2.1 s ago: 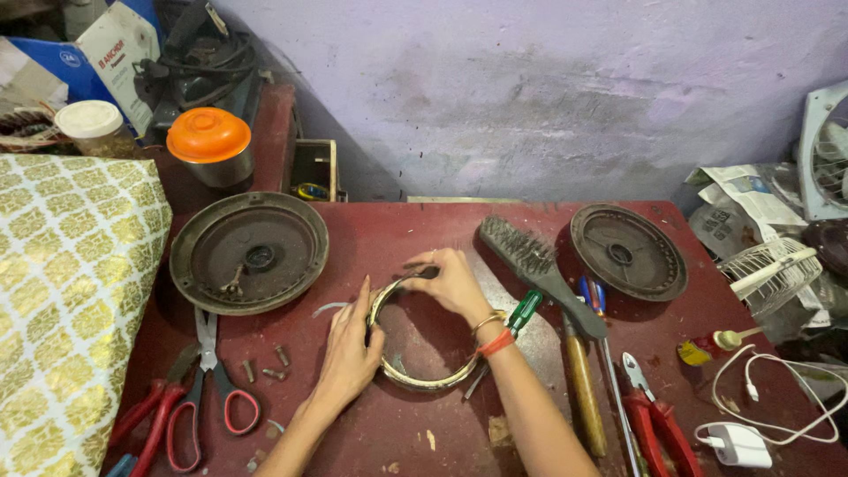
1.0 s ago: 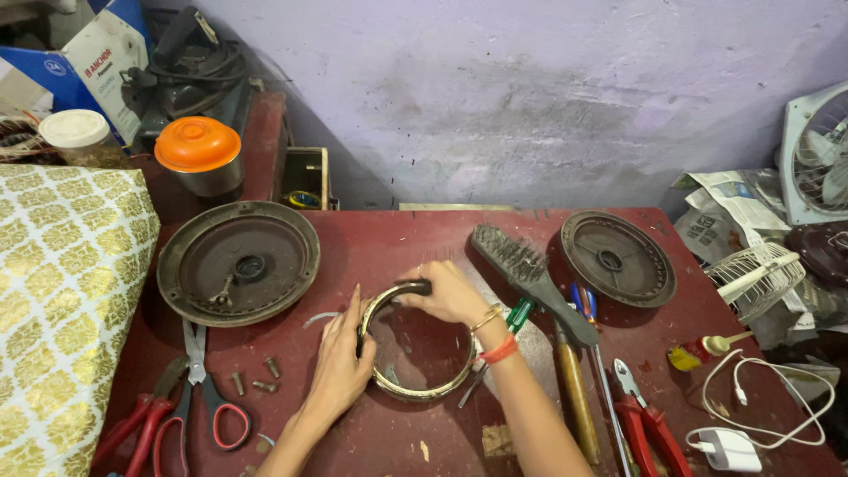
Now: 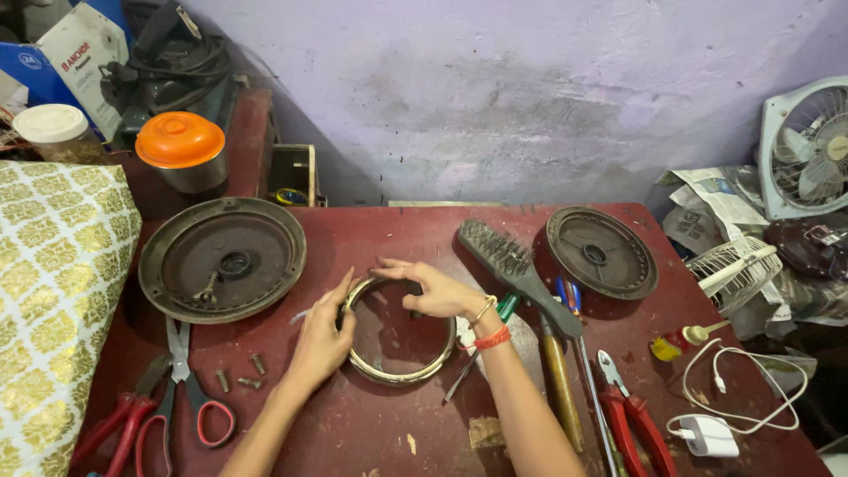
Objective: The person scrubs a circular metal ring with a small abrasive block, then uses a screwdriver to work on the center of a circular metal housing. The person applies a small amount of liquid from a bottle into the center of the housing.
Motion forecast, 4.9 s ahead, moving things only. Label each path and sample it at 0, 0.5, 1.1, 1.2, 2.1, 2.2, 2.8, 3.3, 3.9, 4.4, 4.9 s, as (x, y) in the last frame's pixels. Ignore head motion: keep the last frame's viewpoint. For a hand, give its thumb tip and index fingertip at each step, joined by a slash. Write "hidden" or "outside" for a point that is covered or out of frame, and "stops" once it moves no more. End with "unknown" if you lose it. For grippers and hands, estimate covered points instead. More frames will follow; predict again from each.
small dark abrasive piece: (401, 285) (395, 279) (404, 267) (385, 288) (385, 275) (384, 275) (398, 276) (387, 287) (386, 289) (385, 289) (394, 290)
left hand: (349, 311)/(350, 267) (357, 294)/(364, 274) (355, 298)/(359, 276) stops
right hand: (410, 306)/(372, 271) (386, 273)/(388, 262) (394, 277)/(375, 239) (382, 292)/(363, 257) (383, 286)/(373, 266) (380, 285)/(373, 266) (399, 288)/(380, 264) (389, 282)/(378, 266) (391, 281)/(388, 268) (392, 281)/(389, 271) (393, 284)/(381, 271)

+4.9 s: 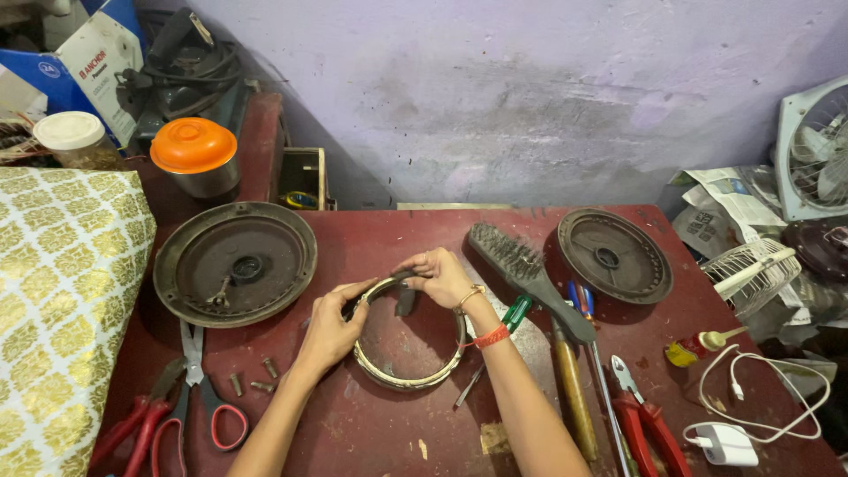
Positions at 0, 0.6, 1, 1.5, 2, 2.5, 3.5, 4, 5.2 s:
circular metal ring: (408, 331) (407, 330) (409, 329) (408, 329) (408, 330) (409, 329) (409, 327) (409, 328) (388, 329)
small dark abrasive piece: (405, 291) (396, 289) (398, 289) (389, 290) (386, 290) (393, 287) (402, 287) (402, 286) (391, 290)
left hand: (365, 302)/(372, 281) (365, 301)/(372, 279) (365, 302)/(371, 279) (365, 300)/(372, 279) (366, 300)/(373, 278) (365, 300)/(372, 279) (365, 299)/(373, 277) (364, 300)/(372, 277) (346, 302)/(357, 269)

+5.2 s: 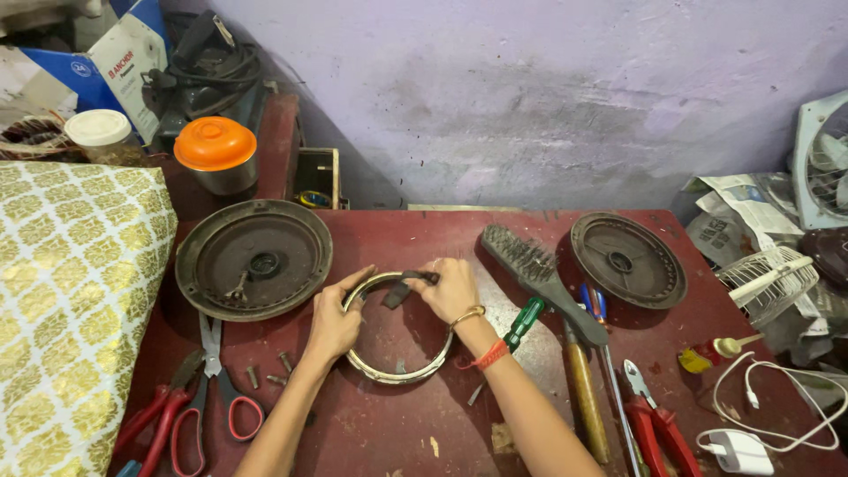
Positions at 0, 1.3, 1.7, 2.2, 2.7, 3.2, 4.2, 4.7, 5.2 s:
small dark abrasive piece: (403, 289) (426, 302) (410, 291) (409, 291) (409, 293) (404, 289) (414, 295) (419, 305) (421, 305)
right hand: (412, 282)/(420, 273) (441, 293)/(454, 294) (422, 283)/(427, 279) (421, 285)/(429, 284) (421, 281)/(431, 287) (417, 278)/(426, 282) (428, 286)/(438, 292) (438, 299)/(444, 305) (436, 299)/(448, 307)

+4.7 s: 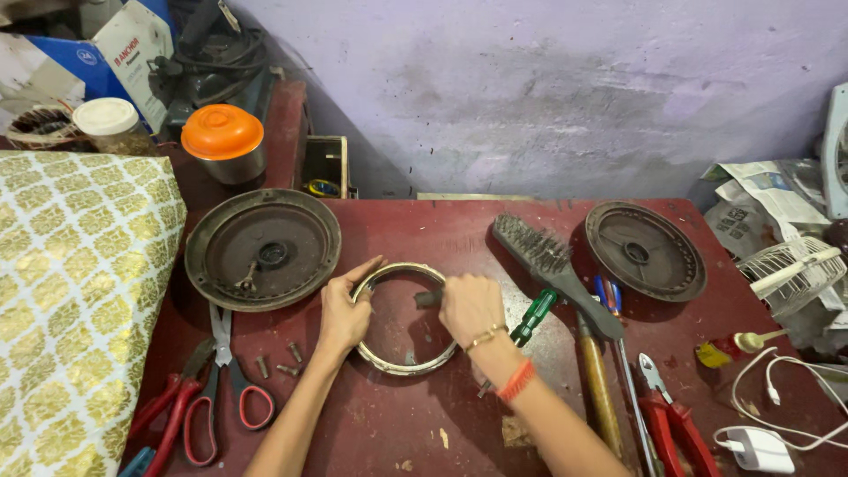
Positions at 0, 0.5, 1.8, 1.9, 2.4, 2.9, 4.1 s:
small dark abrasive piece: (429, 299) (431, 299) (420, 288) stops
right hand: (449, 293)/(454, 300) (447, 293)/(458, 301) (436, 284)/(438, 282) (439, 279)/(440, 284) (427, 274)/(437, 280) (428, 278)/(442, 277) (427, 274)/(439, 271)

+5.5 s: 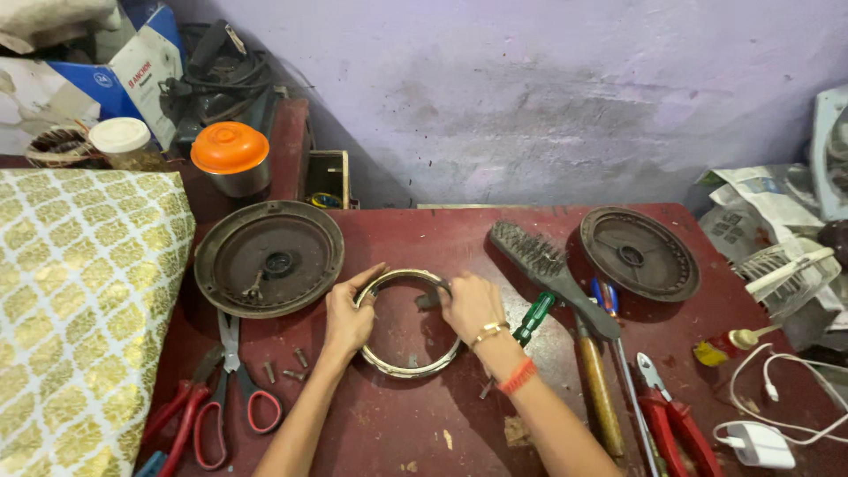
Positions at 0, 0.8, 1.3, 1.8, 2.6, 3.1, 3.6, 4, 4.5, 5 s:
right hand: (442, 291)/(455, 295) (448, 297)/(458, 306) (450, 305)/(461, 311) (452, 303)/(457, 307) (441, 292)/(457, 301) (444, 301)/(460, 308) (442, 300)/(460, 305) (450, 306)/(462, 312) (429, 287)/(435, 284) (425, 287)/(433, 287)

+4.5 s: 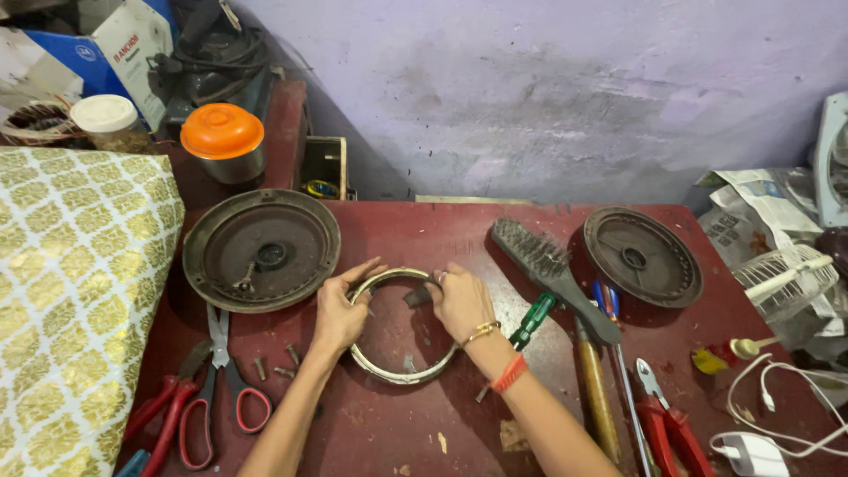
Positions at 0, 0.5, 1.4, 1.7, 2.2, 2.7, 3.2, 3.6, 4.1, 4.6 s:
right hand: (431, 284)/(437, 281) (427, 283)/(435, 283) (436, 288)/(444, 295) (432, 282)/(434, 278) (430, 282)/(437, 287) (425, 279)/(427, 277) (424, 277)/(427, 278) (446, 290)/(454, 296) stops

